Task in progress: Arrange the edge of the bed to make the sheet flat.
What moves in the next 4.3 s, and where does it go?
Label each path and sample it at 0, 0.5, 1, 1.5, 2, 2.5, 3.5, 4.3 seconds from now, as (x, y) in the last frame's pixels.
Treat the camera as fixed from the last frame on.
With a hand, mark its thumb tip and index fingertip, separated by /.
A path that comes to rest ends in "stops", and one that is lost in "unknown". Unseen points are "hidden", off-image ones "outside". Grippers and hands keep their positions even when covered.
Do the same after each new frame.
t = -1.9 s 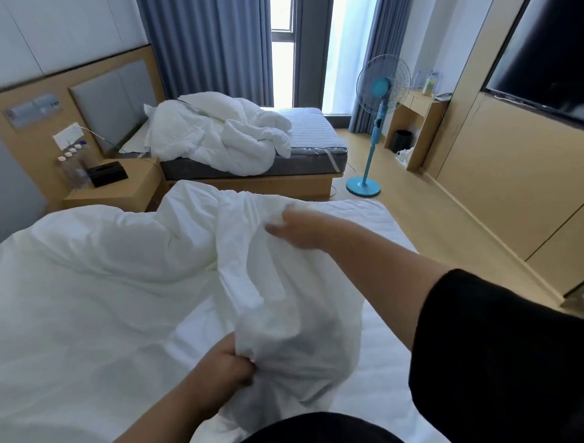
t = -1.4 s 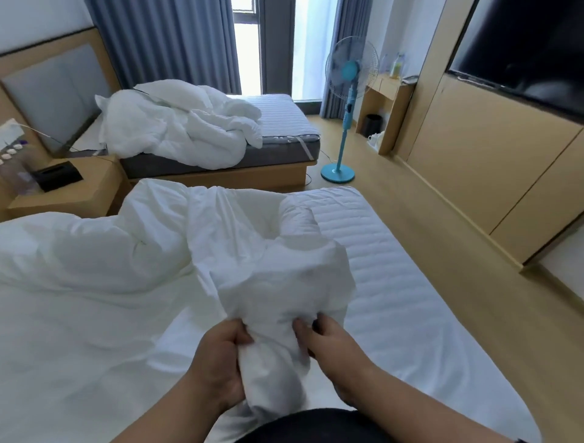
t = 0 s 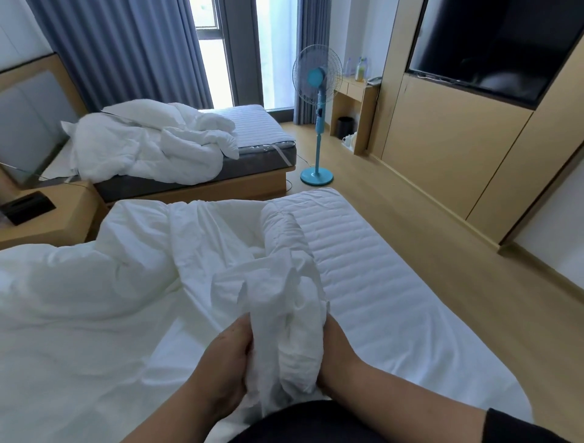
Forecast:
white duvet with cover: (155, 311) (169, 315) (140, 314) (150, 306) (159, 303) (160, 298) (163, 290) (144, 290)
left hand: (262, 310)/(288, 317) (106, 265)/(87, 291) (281, 311)/(265, 324) (309, 323)/(282, 359) (288, 313)/(309, 321) (283, 278)/(299, 283) (258, 279)/(254, 305) (279, 293)/(282, 321)

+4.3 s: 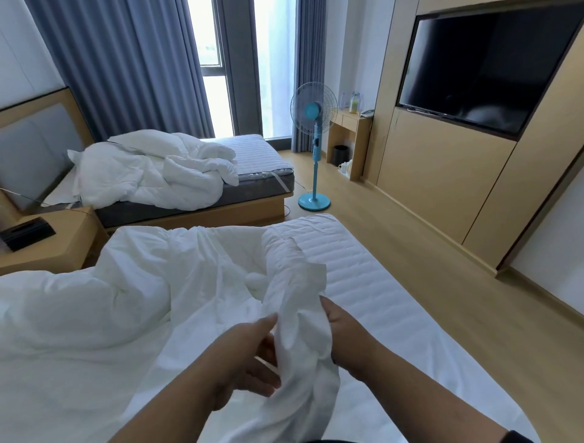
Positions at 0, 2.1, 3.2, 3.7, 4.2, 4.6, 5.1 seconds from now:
white duvet with cover: (151, 320) (137, 339) (155, 416) (223, 362) (302, 330) (297, 359) (301, 368)
left hand: (280, 322)/(284, 351) (315, 412)/(336, 396) outside (386, 405)/(385, 399) (456, 400)/(440, 395) outside (427, 401)/(394, 392)
right hand: (295, 317)/(286, 300) (318, 307)/(314, 313) (271, 421)/(275, 435) (383, 291)/(365, 294) (524, 286)/(501, 286) (443, 426)/(428, 442) outside

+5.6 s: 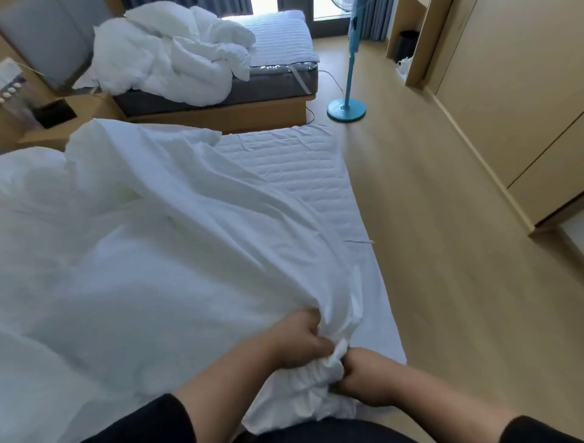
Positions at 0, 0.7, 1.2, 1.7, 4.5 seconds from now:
white duvet with cover: (155, 269) (221, 235) (221, 235) (221, 235) (210, 164)
left hand: (335, 346)/(339, 333) (423, 297)/(415, 301) (530, 240)/(515, 245) (396, 171)/(393, 178) unknown
right hand: (329, 381)/(311, 367) (494, 322)/(489, 322) outside (438, 156)/(438, 161) (254, 29)/(249, 25)

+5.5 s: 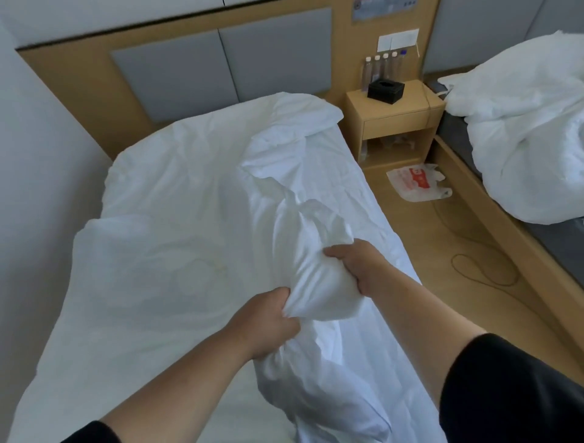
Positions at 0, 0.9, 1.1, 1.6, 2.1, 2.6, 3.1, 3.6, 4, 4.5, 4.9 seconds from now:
white duvet with cover: (201, 256) (242, 370) (224, 404) (271, 259) (271, 259) (271, 259) (118, 369) outside outside outside (325, 222)
left hand: (298, 318)/(295, 311) outside outside outside outside outside outside outside outside outside outside
right hand: (318, 251)/(326, 249) outside outside outside outside outside outside/(108, 439) outside outside outside outside

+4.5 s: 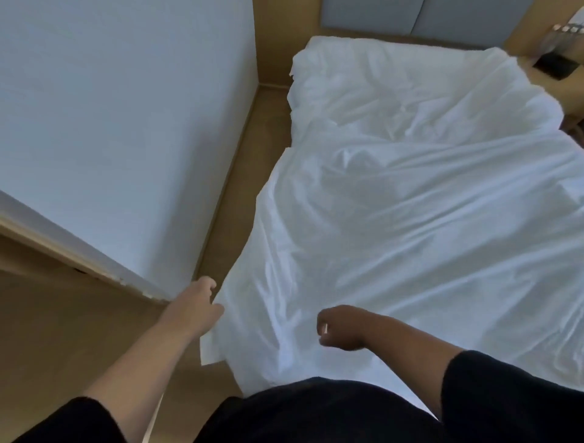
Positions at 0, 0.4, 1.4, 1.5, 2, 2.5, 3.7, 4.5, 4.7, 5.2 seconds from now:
white duvet with cover: (420, 219) (418, 179) (418, 179) (418, 179) (418, 179) (418, 179) (383, 39) (375, 9) outside (364, 33)
left hand: (218, 305)/(211, 290) (264, 307)/(263, 305) (151, 170)/(155, 173) (160, 159)/(164, 162) (228, 59)/(229, 62) (259, 21)/(261, 26) (321, 35)/(319, 43) outside outside (314, 22)/(317, 25)
right hand: (325, 337)/(332, 335) (339, 303)/(339, 304) (217, 155)/(222, 157) (225, 145)/(229, 147) (282, 63)/(285, 68) (300, 32)/(303, 38) (338, 35)/(341, 50) outside/(357, 2) outside (330, 30)/(334, 34)

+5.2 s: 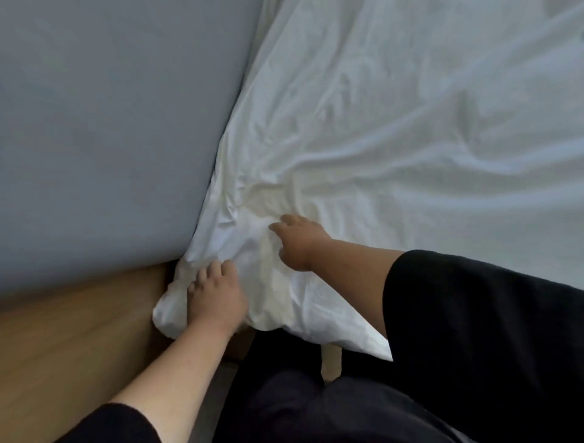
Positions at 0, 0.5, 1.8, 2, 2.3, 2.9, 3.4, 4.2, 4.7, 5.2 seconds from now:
white duvet with cover: (401, 155) (463, 201) outside outside outside outside (583, 138) stops
left hand: (232, 293)/(228, 276) (385, 308)/(388, 284) outside outside outside outside outside outside outside outside
right hand: (285, 246)/(272, 224) (564, 384)/(561, 379) outside outside outside outside outside outside outside outside

